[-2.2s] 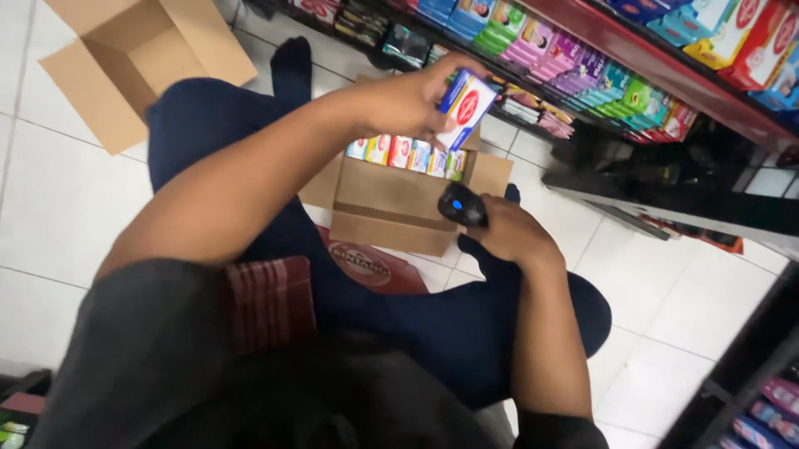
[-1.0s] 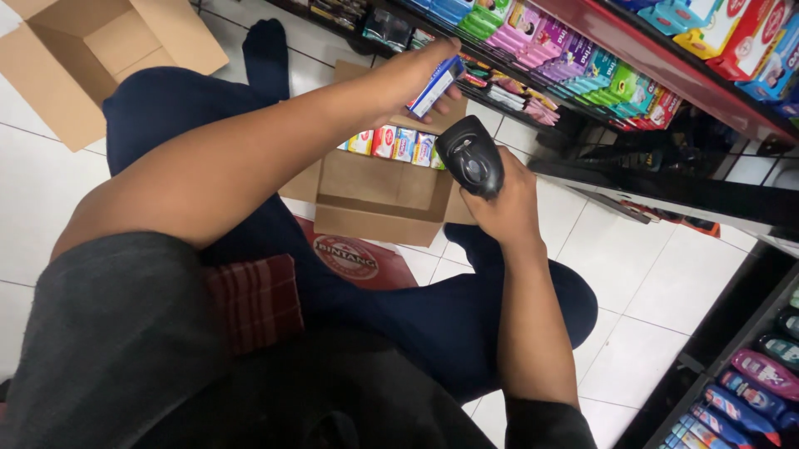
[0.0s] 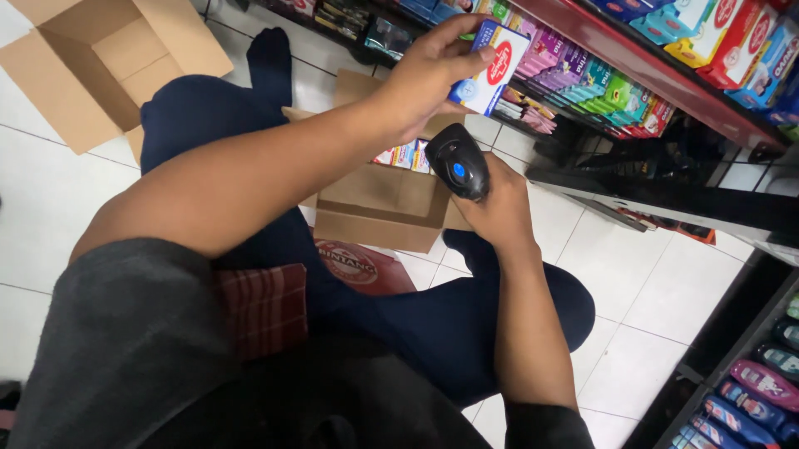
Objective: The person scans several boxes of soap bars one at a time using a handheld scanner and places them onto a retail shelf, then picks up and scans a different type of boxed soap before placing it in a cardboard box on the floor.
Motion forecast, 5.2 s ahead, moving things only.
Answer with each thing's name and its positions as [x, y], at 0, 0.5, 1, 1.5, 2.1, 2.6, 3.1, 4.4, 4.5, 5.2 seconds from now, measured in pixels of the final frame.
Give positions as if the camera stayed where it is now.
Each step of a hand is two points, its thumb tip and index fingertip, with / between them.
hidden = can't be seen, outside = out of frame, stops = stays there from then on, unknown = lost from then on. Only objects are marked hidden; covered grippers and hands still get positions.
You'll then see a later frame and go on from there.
black handheld barcode scanner: [458, 162] [429, 174] [431, 174] [429, 175] [428, 176] [429, 177] [429, 177] [456, 165] [464, 164] [479, 158]
blue and white Lifebuoy soap box: [491, 67] [499, 66] [507, 79] [501, 83] [504, 96] [500, 100] [499, 102] [464, 81] stops
left hand: [491, 55]/[497, 26] [491, 83]/[496, 27] [498, 102]/[504, 38] [492, 102]/[503, 45] [498, 115]/[504, 61] [494, 118]/[500, 64] [492, 117]/[504, 69] [495, 56]/[492, 64] [489, 53]/[488, 80] [475, 45]/[489, 68]
right hand: [455, 189]/[469, 169] [436, 204]/[443, 171] [438, 201]/[447, 171] [437, 204]/[444, 174] [435, 203]/[443, 173] [435, 205]/[443, 173] [436, 205]/[444, 172] [451, 192]/[465, 168] [457, 188]/[470, 161] [467, 184]/[478, 164]

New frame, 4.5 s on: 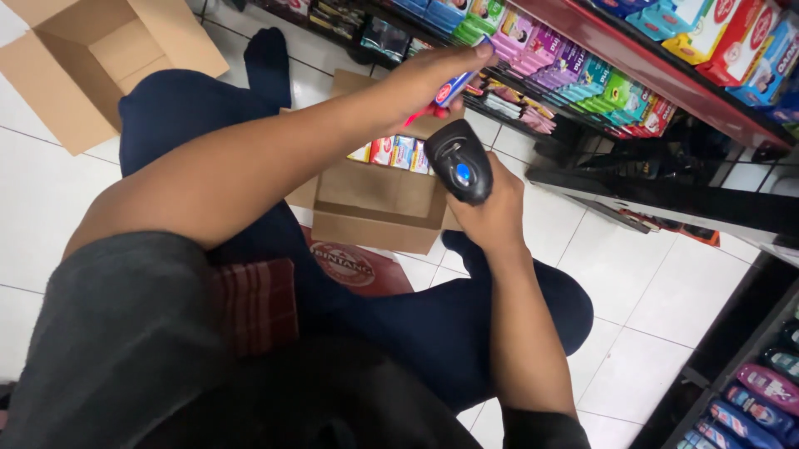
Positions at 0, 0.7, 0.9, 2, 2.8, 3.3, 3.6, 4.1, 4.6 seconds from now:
black handheld barcode scanner: [458, 162] [473, 156] [474, 157] [482, 156] [476, 156] stops
left hand: [482, 51]/[481, 78] [467, 42]/[483, 65] [469, 44]/[481, 66] [467, 45]/[478, 73] [453, 80]/[468, 32] [447, 90]/[472, 31] [446, 91]/[475, 29] [453, 86]/[474, 36] [475, 72]/[472, 53]
right hand: [452, 187]/[464, 159] [462, 182]/[472, 162] [466, 178]/[481, 158] [471, 177]/[487, 159] [469, 178]/[481, 159] stops

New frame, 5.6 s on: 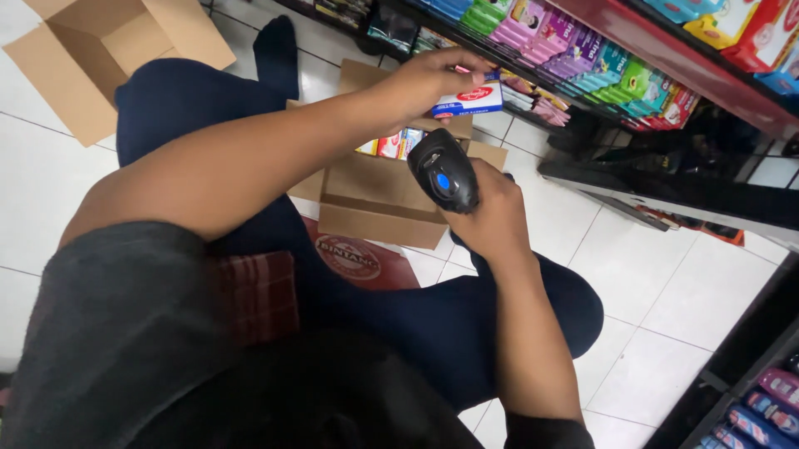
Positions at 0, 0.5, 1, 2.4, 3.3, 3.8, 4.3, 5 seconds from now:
black handheld barcode scanner: [443, 172] [458, 162] [459, 164] [531, 185] [516, 186] [496, 189] [474, 229] [456, 215]
blue and white Lifebuoy soap box: [468, 95] [467, 88] [475, 68] [630, 51] outside outside hidden hidden
left hand: [479, 80]/[485, 75] [474, 83]/[477, 57] [478, 104]/[480, 50] [600, 123]/outside [650, 38]/outside [621, 46]/outside [394, 174]/[387, 166] [438, 174]/[447, 152]
right hand: [444, 195]/[456, 168] [453, 188]/[468, 160] [453, 190]/[469, 169] [511, 211]/[531, 183] [505, 212]/[521, 183] [486, 215]/[505, 189] [478, 254]/[486, 235] [465, 236]/[474, 220]

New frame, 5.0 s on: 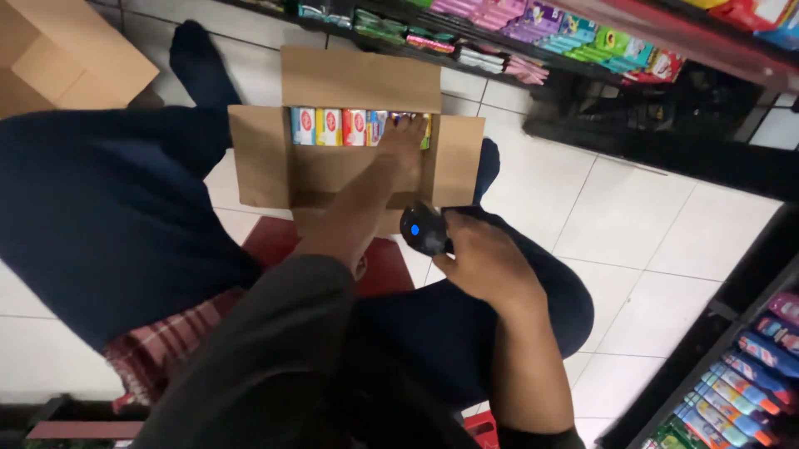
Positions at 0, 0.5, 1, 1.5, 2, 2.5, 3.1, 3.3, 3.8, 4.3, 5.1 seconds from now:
black handheld barcode scanner: [424, 229] [417, 229] [419, 226] [434, 219] [435, 200] [449, 199] [440, 207] [439, 208] [440, 209] [440, 209] [427, 214]
green and white soap box: [424, 131] [416, 131] [405, 132] [378, 75] [376, 113] [386, 123] [381, 105] [378, 107] [379, 110] [379, 110] [398, 117]
left hand: [413, 151]/[420, 123] [421, 142]/[424, 120] [399, 165]/[406, 118] [354, 144]/[379, 47] [370, 190]/[394, 92] [365, 185]/[407, 109] [362, 184]/[402, 78] [359, 176]/[406, 86] [353, 183]/[409, 89] [358, 181]/[403, 85] [393, 194]/[406, 88]
right hand: [437, 253]/[445, 232] [432, 254]/[442, 232] [435, 254]/[445, 229] [450, 245]/[449, 214] [439, 230]/[446, 190] [448, 223]/[460, 187] [440, 235]/[447, 198] [438, 239]/[445, 200] [437, 238]/[446, 205] [437, 235]/[447, 206] [429, 240]/[440, 207]

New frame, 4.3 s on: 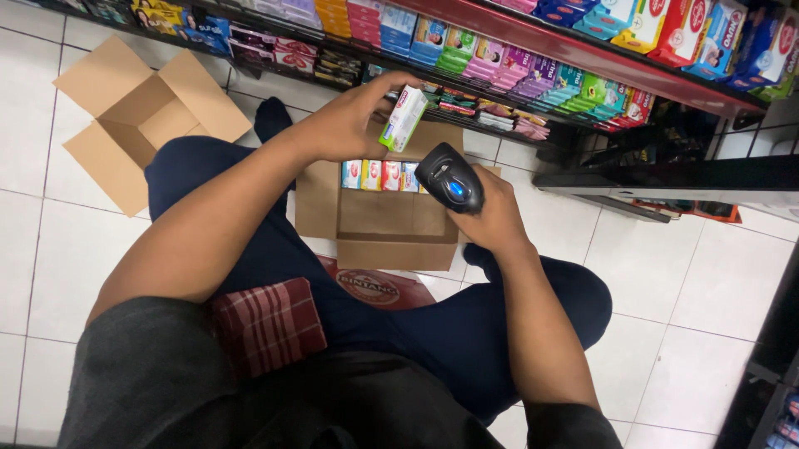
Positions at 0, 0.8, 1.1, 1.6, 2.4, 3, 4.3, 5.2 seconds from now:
black handheld barcode scanner: [449, 180] [440, 186] [442, 196] [436, 197] hidden hidden [416, 202] [418, 191]
green and white soap box: [403, 118] [421, 126] [438, 116] [635, 156] [790, 60] [795, 42] hidden hidden
left hand: [386, 158]/[418, 82] [412, 166]/[421, 88] [413, 157]/[428, 73] [543, 172]/[603, 92] [736, 82]/[771, 34] [735, 74]/[762, 27] [396, 165]/[401, 156] [424, 182]/[423, 157]
right hand: [448, 202]/[455, 177] [442, 207]/[450, 180] [453, 220]/[457, 191] [451, 224]/[452, 198] [461, 205]/[477, 164] [454, 198]/[455, 180] [433, 212]/[426, 193] [435, 205]/[437, 189]

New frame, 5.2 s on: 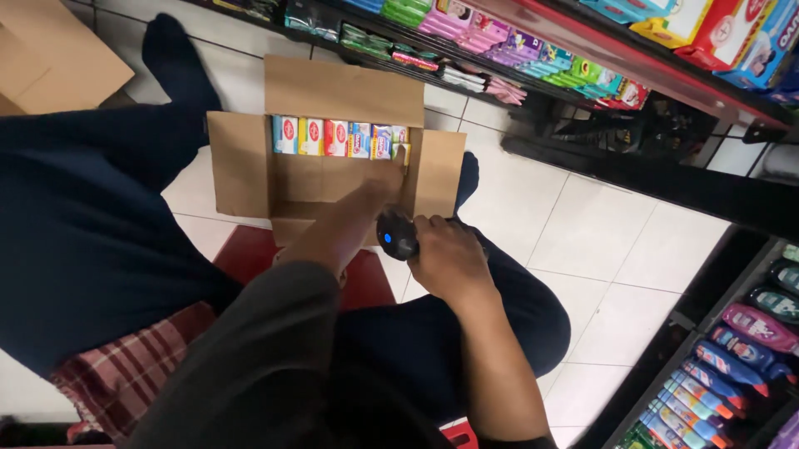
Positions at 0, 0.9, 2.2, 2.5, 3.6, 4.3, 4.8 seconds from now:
black handheld barcode scanner: [397, 233] [395, 236] [418, 243] [417, 243] [402, 241] stops
green and white soap box: [401, 156] [397, 194] [373, 160] [326, 138] [359, 174] [360, 181] [359, 182]
left hand: [397, 177]/[397, 146] [389, 194]/[390, 188] [354, 119]/[385, 89] [299, 54]/[372, 93] [368, 116]/[415, 127] [377, 126]/[421, 138] [376, 127]/[420, 138]
right hand: [418, 254]/[420, 232] [413, 258]/[415, 226] [432, 267]/[431, 240] [431, 264]/[432, 237] [417, 267]/[420, 240] stops

